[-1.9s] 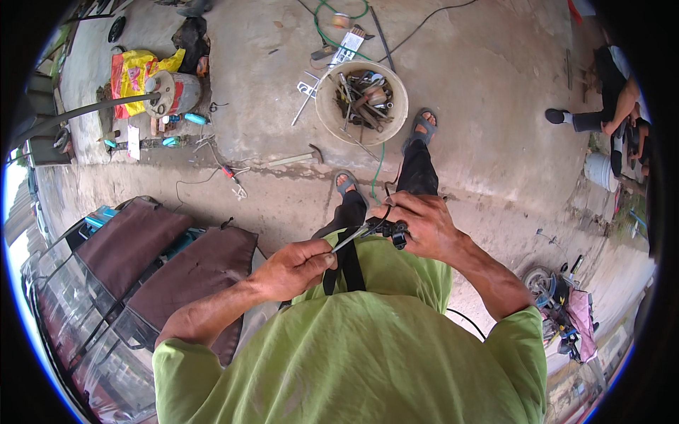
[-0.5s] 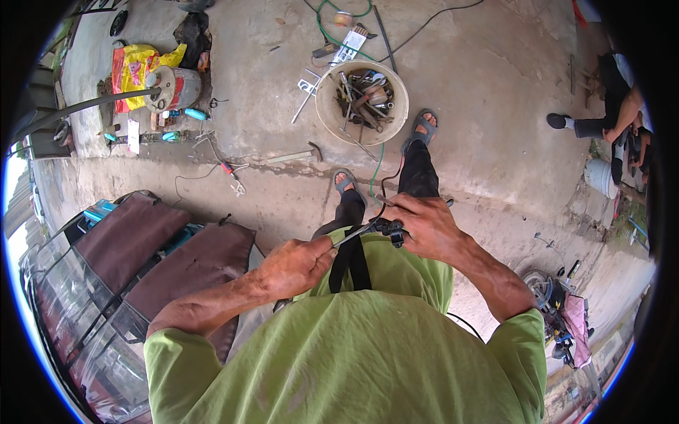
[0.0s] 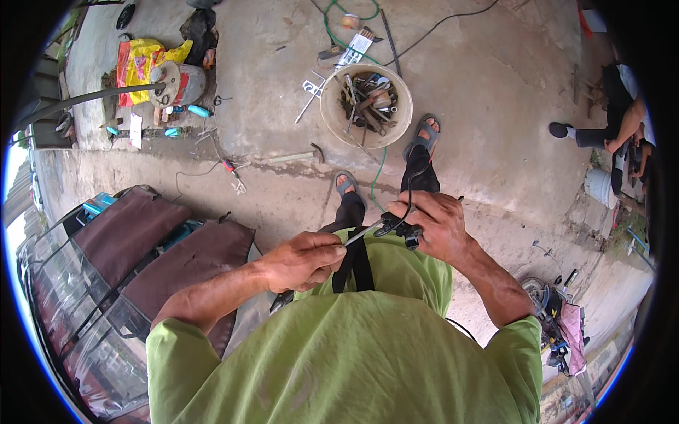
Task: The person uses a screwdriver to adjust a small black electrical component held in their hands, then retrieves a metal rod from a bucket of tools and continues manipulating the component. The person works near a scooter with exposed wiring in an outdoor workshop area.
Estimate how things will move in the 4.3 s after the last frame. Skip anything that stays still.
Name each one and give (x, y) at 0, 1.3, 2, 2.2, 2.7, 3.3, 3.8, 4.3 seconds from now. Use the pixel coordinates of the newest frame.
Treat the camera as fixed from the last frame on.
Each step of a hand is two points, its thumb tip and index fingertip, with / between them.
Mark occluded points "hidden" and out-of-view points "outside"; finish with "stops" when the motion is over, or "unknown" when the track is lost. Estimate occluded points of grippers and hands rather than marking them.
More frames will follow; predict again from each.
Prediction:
black brake lever assembly with wire: (401, 227) (380, 234) (352, 248) (341, 249) (317, 235) (289, 251) (279, 188) (268, 230)
silver flat-blade screwdriver: (352, 240) (338, 243) (319, 251) (311, 250) (272, 254) (248, 261) (199, 257) (194, 285)
wooden-handled screwdriver with black tape: hidden hidden hidden hidden hidden hidden (280, 235) (255, 264)
left hand: (343, 250)/(332, 268) (332, 257)/(321, 252) (314, 261)/(310, 266) (306, 260)/(300, 272) (270, 267)/(271, 267) (237, 272)/(247, 284) (194, 278)/(206, 255) (195, 305)/(177, 287)
right hand: (410, 224)/(391, 206) (397, 235)/(373, 218) (363, 234)/(335, 228) (349, 236)/(322, 227) (322, 235)/(296, 225) (304, 230)/(263, 231) (255, 219)/(272, 185) (245, 267)/(257, 212)

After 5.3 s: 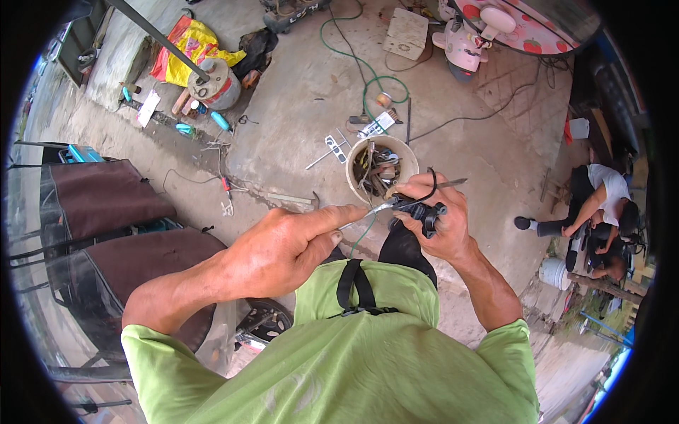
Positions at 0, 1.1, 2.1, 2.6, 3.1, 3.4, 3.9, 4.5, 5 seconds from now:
black brake lever assembly with wire: (421, 212) (410, 214) (395, 215) (394, 216) (389, 213) (383, 216) (389, 220) (442, 219) (459, 211)
silver flat-blade screwdriver: (359, 217) (343, 213) (345, 214) (348, 223) (344, 217) (341, 215) (346, 220) (352, 199) (380, 204)
wooden-handled screwdriver with black tape: (420, 193) (405, 183) (405, 231) (405, 250) (401, 247) (405, 242) (410, 234) (417, 224) (424, 208)
left hand: (327, 239)/(358, 211) (326, 229)/(362, 204) (330, 224)/(316, 218) (339, 231)/(320, 224) (333, 226)/(317, 219) (333, 223)/(316, 221) (333, 226)/(318, 222) (356, 216)/(348, 224) (374, 222)/(375, 232)
right hand: (399, 216)/(400, 187) (409, 213)/(397, 183) (395, 222)/(381, 197) (385, 234)/(383, 224) (380, 227)/(385, 220) (389, 223)/(388, 207) (387, 226)/(394, 218) (421, 228)/(419, 211) (435, 219)/(429, 201)

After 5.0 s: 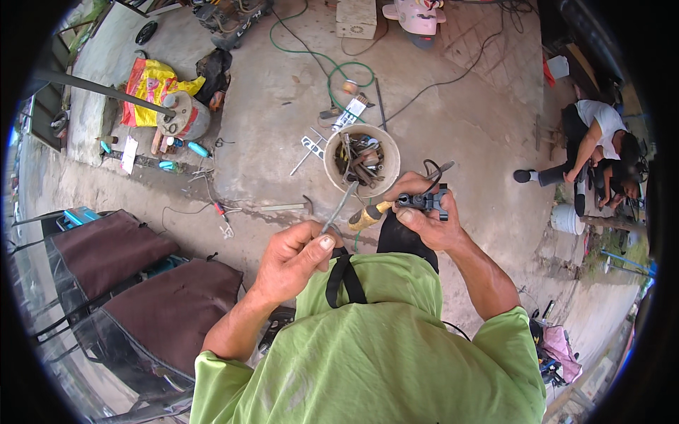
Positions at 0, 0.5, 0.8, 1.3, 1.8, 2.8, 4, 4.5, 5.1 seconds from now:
black brake lever assembly with wire: (424, 201) (431, 219) (442, 260) (448, 295) (480, 321) (502, 380) outside outside outside
silver flat-blade screwdriver: (333, 215) (320, 211) (330, 210) (344, 208) (354, 188) hidden hidden hidden hidden
wooden-handled screwdriver with black tape: (384, 207) (402, 216) (414, 262) (424, 294) (461, 320) (500, 358) (515, 420) outside outside
left hand: (328, 237)/(337, 243) (317, 230)/(314, 212) (326, 221)/(327, 210) (342, 215)/(342, 208) (361, 198)/(352, 186) (496, 359)/(503, 352) (526, 411)/(521, 419) outside outside
right hand: (397, 217)/(388, 197) (405, 226)/(407, 211) (422, 262)/(423, 251) (430, 297)/(432, 285) (468, 321)/(467, 312) (505, 378)/(503, 369) outside outside outside

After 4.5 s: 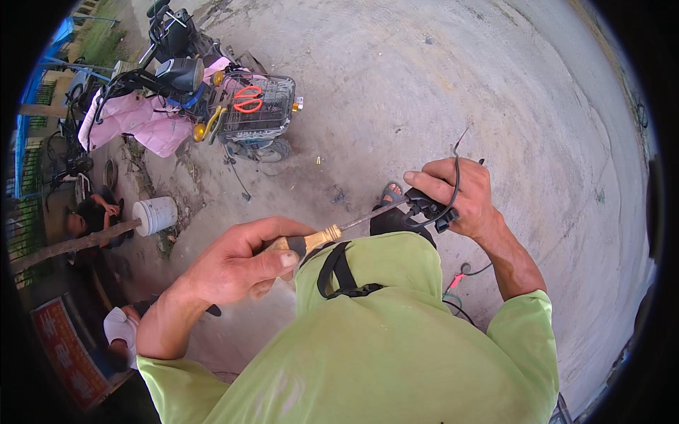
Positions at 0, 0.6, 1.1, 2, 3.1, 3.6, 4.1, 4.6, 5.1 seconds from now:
black brake lever assembly with wire: (429, 208) (403, 74) outside outside outside outside outside outside outside
wooden-handled screwdriver with black tape: (331, 233) (338, 99) (308, 24) outside outside outside outside outside outside
left hand: (294, 265)/(311, 243) (331, 125)/(338, 119) (301, 33)/(308, 43) outside outside outside outside outside outside
right hand: (419, 198)/(408, 177) (410, 82)/(383, 59) (364, 4)/outside outside outside outside outside outside outside

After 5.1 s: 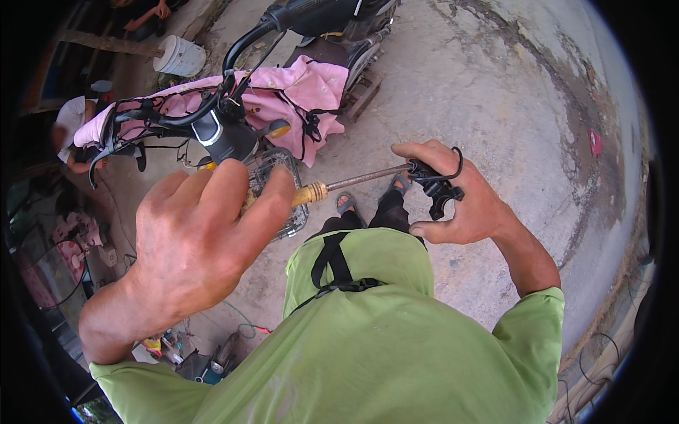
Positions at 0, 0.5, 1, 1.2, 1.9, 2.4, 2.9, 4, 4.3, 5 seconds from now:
black brake lever assembly with wire: (434, 184) (430, 204) (421, 195) (420, 186) (425, 174) (427, 180) (437, 176) (446, 187) (460, 183) (467, 196)
wooden-handled screwdriver with black tape: (316, 191) (323, 217) (329, 215) (324, 206) (320, 199) (334, 209) (335, 206) (349, 204) (364, 213) (359, 229)
left hand: (248, 212)/(283, 173) (264, 231)/(286, 197) (298, 240)/(293, 215) (295, 233)/(283, 217) (282, 221)/(280, 194) (319, 236)/(288, 229) (310, 231)/(292, 216) (299, 227)/(303, 193) (338, 249)/(325, 216) (332, 256)/(331, 234)
right hand: (415, 230)/(402, 150) (409, 227)/(412, 204) (397, 208)/(407, 191) (400, 200)/(409, 181) (406, 189)/(409, 173) (410, 192)/(415, 171) (420, 193)/(422, 176) (429, 207)/(422, 196) (440, 200)/(437, 184) (452, 219)/(445, 200)

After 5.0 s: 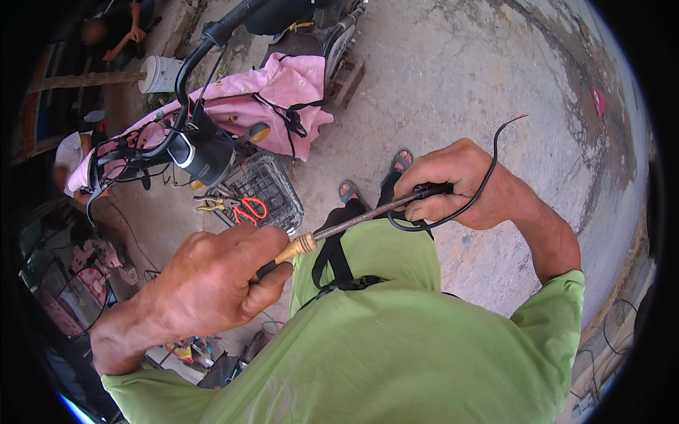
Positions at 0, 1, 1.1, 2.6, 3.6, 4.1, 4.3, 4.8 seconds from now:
black brake lever assembly with wire: (431, 191) (432, 172) (433, 173) (405, 162) (401, 159) (399, 168) (397, 165) (395, 156)
wooden-handled screwdriver with black tape: (306, 243) (265, 191) (272, 196) (305, 205) (310, 197) (319, 207) (324, 211) (332, 210)
left hand: (281, 273)/(275, 253) (230, 226)/(239, 181) (230, 230)/(239, 183) (281, 229)/(280, 221) (289, 218)/(274, 210) (305, 222)/(283, 234) (310, 224)/(289, 244) (323, 234)/(305, 240)
right hand: (411, 222)/(406, 197) (413, 195)/(406, 182) (415, 194)/(407, 179) (400, 173)/(399, 152) (400, 167)/(399, 145) (397, 175)/(396, 158) (395, 172)/(394, 154) (403, 158)/(394, 141)

